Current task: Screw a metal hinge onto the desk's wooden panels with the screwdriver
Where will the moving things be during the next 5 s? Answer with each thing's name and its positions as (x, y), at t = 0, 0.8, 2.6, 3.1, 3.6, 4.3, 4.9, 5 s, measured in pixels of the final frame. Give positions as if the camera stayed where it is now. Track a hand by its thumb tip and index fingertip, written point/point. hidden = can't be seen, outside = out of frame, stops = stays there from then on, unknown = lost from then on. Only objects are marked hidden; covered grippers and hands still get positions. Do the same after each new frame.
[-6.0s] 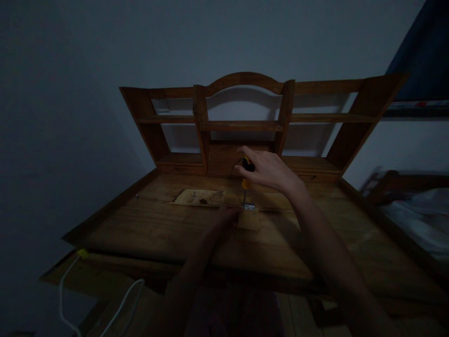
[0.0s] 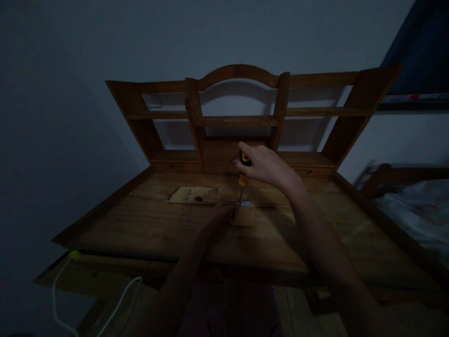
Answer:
right hand: (239, 164)/(237, 155) (240, 167)/(233, 158) (237, 167)/(228, 158) (241, 165)/(229, 153) (237, 163)/(235, 151) (242, 159)/(231, 150) (236, 160)/(232, 154) (235, 161)/(231, 155)

